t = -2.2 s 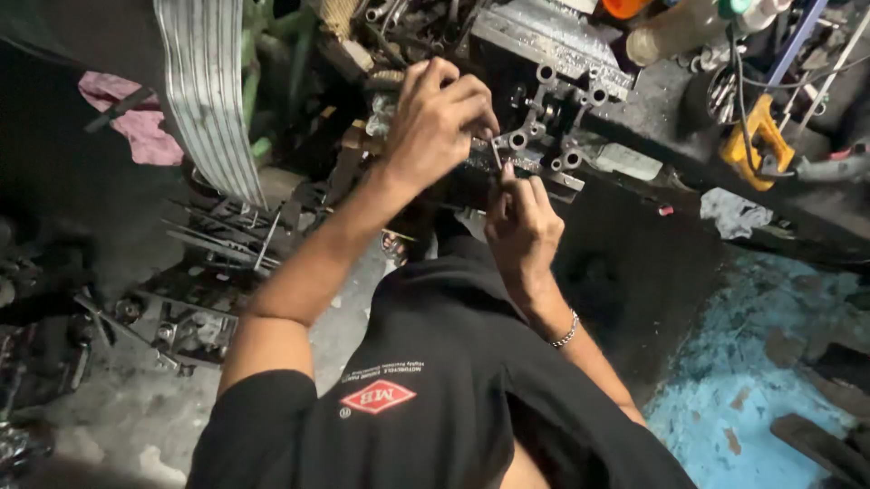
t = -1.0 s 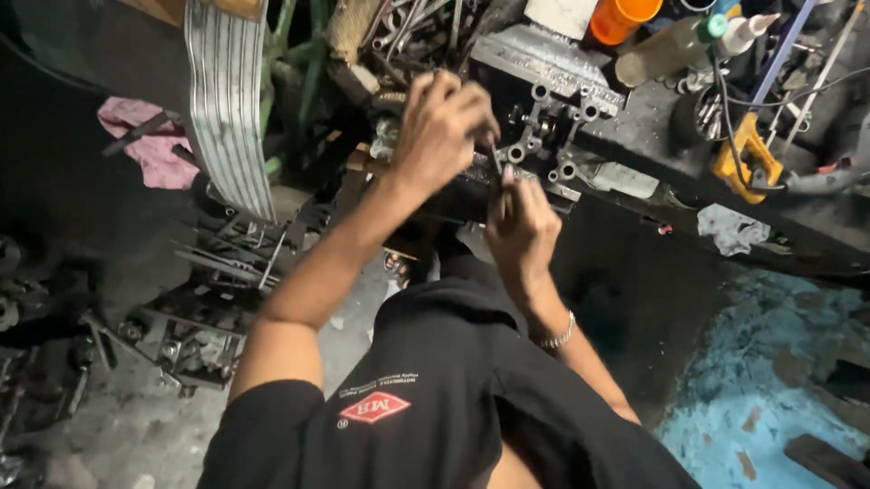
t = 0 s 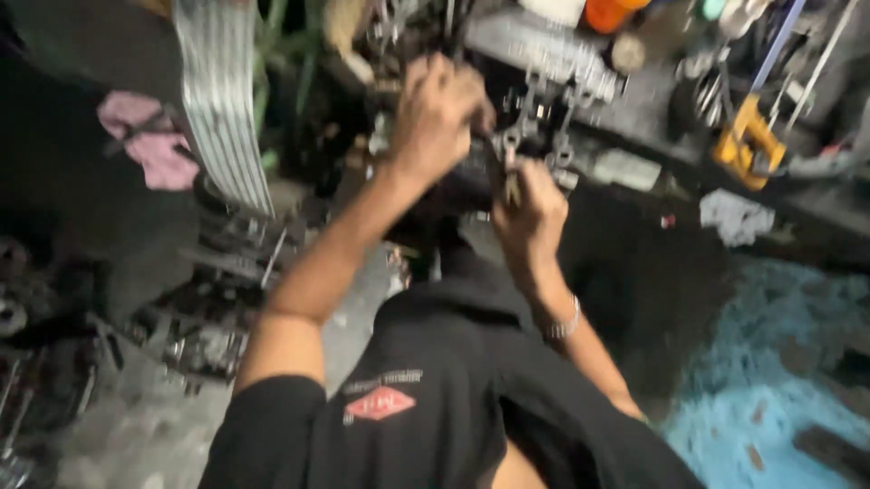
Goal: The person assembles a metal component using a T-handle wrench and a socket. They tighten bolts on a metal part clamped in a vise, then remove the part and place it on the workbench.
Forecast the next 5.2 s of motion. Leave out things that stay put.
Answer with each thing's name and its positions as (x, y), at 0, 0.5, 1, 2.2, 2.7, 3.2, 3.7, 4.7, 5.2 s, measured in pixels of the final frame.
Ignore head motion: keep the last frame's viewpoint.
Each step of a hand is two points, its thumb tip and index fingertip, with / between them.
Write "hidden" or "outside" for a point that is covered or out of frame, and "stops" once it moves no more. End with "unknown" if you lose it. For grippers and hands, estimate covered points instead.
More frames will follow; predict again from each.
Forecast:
small hand file with tan handle: (502, 160) (504, 141) (503, 159) (577, 110) (576, 105) (573, 110) (581, 128) (584, 111) (584, 81)
left hand: (476, 115)/(480, 116) (479, 110)/(482, 107) (489, 127)/(486, 117) (546, 71)/(548, 60) (540, 76)/(544, 71) (542, 83)/(541, 79) (542, 88)/(536, 79) (544, 84)/(543, 80) (541, 50)/(552, 48)
right hand: (498, 172)/(504, 167) (506, 173)/(508, 166) (505, 180)/(509, 179) (591, 110)/(608, 103) (590, 119)/(600, 113) (598, 117)/(611, 125) (598, 115)/(607, 124) (597, 111)/(622, 126) (603, 90)/(621, 101)

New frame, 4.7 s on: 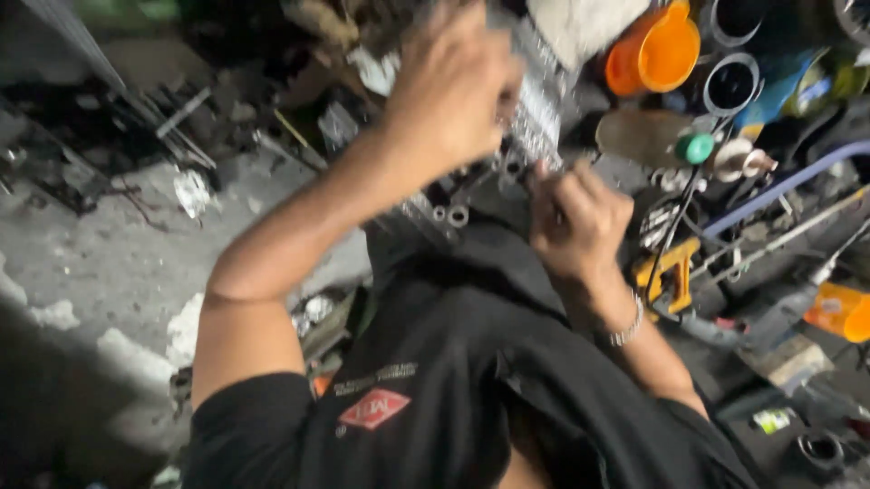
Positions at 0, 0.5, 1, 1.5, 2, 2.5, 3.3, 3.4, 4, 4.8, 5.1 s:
small hand file with tan handle: (530, 160) (545, 129) (651, 270) (622, 311) (561, 324) (639, 298) (597, 176) stops
left hand: (499, 114)/(497, 110) (509, 74)/(520, 80) (406, 217)/(413, 214) (542, 341)/(540, 337) (512, 369)/(518, 351) (500, 330)/(504, 309) (360, 205)/(332, 209) (349, 203)/(321, 202) (340, 198)/(327, 211) (263, 308)/(248, 310) (289, 258)/(283, 253)
right hand: (537, 174)/(553, 204) (554, 152)/(565, 174) (648, 292)/(661, 288) (626, 351)/(610, 325) (568, 351)/(554, 331) (626, 315)/(652, 302) (580, 227)/(600, 215) (581, 238)/(594, 226) (605, 258)/(615, 248) (657, 271)/(686, 260) (649, 254)/(673, 239)

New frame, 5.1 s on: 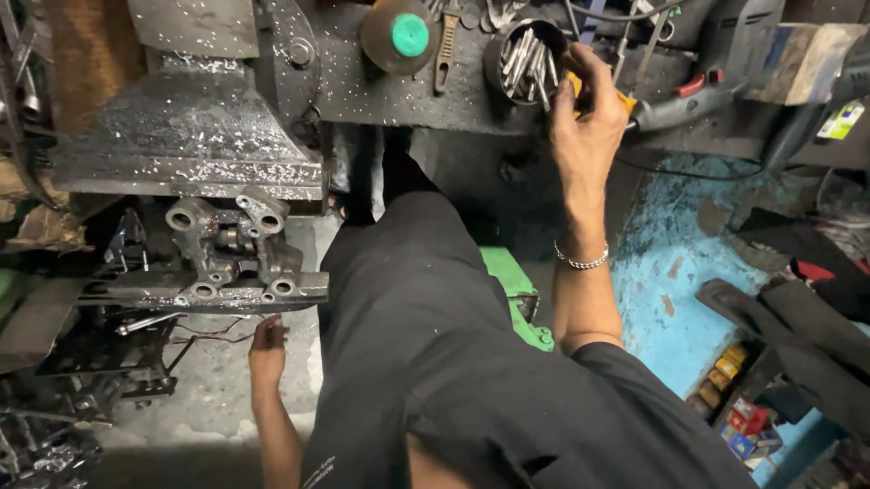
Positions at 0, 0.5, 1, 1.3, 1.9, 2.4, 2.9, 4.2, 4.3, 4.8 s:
left hand: (280, 310)/(280, 306) (288, 320)/(287, 318) (297, 309)/(296, 312) (294, 313)/(291, 312) (310, 303)/(308, 295) (306, 287)/(307, 285) (309, 283)/(311, 280) (357, 192)/(362, 179) (374, 171)/(378, 154) (450, 65)/(425, 59)
right hand: (569, 79)/(583, 39) (551, 76)/(559, 44) (511, 102)/(503, 65) (510, 93)/(507, 60) (479, 111)/(474, 82) (527, 84)/(533, 68) (515, 39)/(525, 27) (502, 60)/(472, 7) (497, 72)/(458, 23) (480, 121)/(496, 88)

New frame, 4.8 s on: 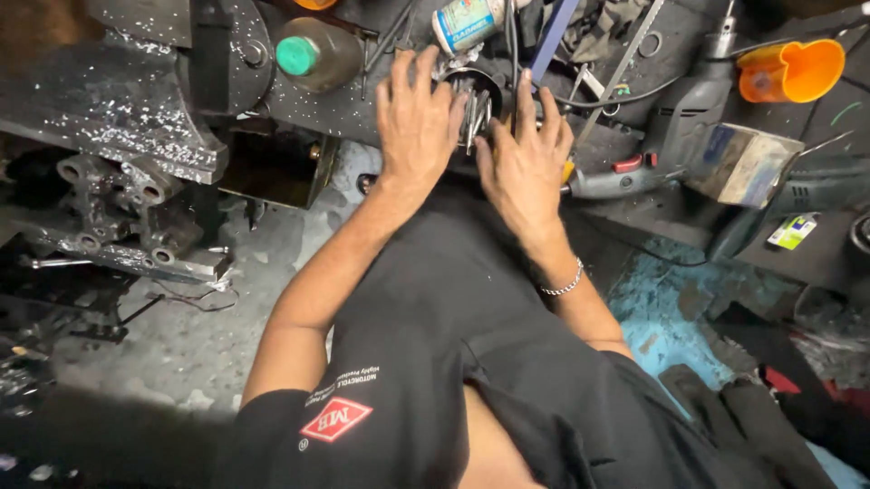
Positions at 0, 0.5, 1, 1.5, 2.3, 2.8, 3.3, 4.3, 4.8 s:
slim steel threading tap: hidden hidden hidden hidden hidden hidden hidden (531, 143) (644, 108)
left hand: (461, 100)/(442, 92) (465, 144)/(452, 125) (464, 160)/(461, 130) (453, 140)/(437, 147) (450, 138)/(452, 112) (457, 136)/(454, 108) (450, 121)/(448, 109) (506, 182)/(488, 154) (453, 173)/(438, 171)
right hand: (480, 147)/(495, 123) (512, 145)/(500, 122) (511, 143)/(501, 132) (486, 142)/(491, 128) (481, 136)/(476, 120) (491, 141)/(474, 124) (481, 135)/(479, 124) (546, 142)/(542, 132) (652, 116)/(664, 101)

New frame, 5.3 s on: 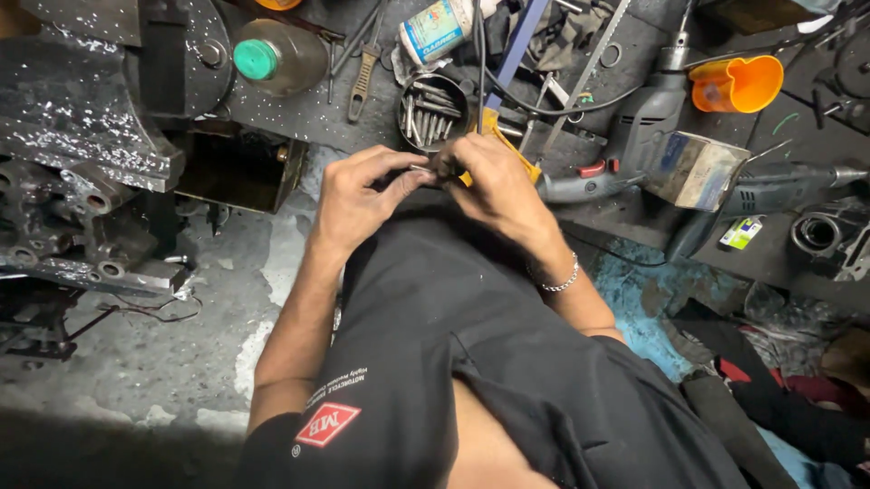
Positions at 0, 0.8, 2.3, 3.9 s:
hacksaw with yellow handle and blue frame: (546, 76) (546, 76) (549, 44) (627, 92)
slim steel threading tap: (435, 168) (373, 156) (433, 175) hidden
left hand: (426, 173)/(422, 152) (362, 147)/(372, 142) (436, 181)/(442, 173) (437, 167)/(433, 164)
right hand: (445, 182)/(444, 166) (459, 165)/(457, 155) (495, 47)/(523, 65) (706, 21)/outside

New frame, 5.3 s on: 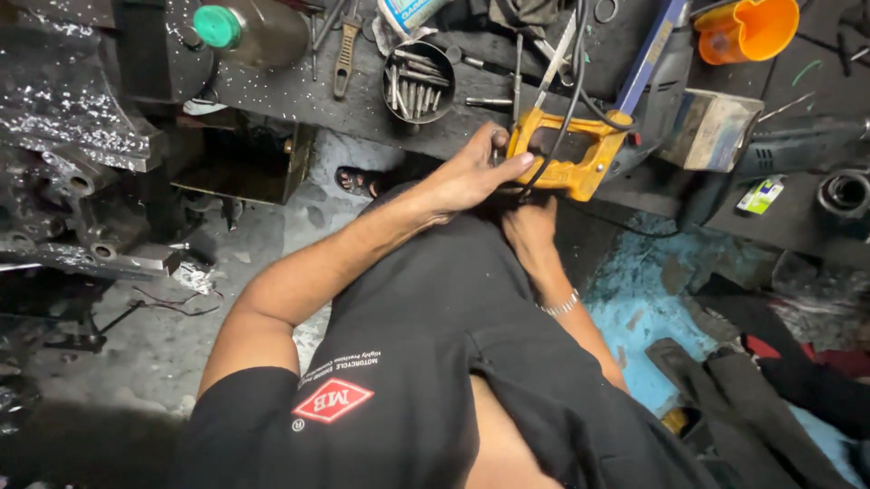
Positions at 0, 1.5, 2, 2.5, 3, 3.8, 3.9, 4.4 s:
hacksaw with yellow handle and blue frame: (601, 75) (318, 234) (318, 234) (318, 234) (318, 234) (318, 234) (318, 234) hidden
steel T-handle tap wrench: hidden (394, 209) (360, 193) (349, 166) (367, 140) (332, 201) (316, 211) (323, 217)
short steel tap bit: hidden (434, 201) (476, 82) hidden hidden hidden hidden hidden
left hand: (528, 154)/(511, 148) (385, 205)/(370, 197) (350, 187)/(335, 187) (354, 171)/(331, 170) (350, 201)/(364, 194) (332, 212)/(298, 197) (310, 224)/(283, 205) (295, 251)/(276, 240)
right hand: (501, 190)/(508, 169) (448, 212)/(448, 183) (482, 87)/(488, 77) (370, 200)/(363, 170) (379, 159)/(373, 158) (368, 217)/(362, 185) (370, 214)/(372, 191) (398, 192)/(387, 194)

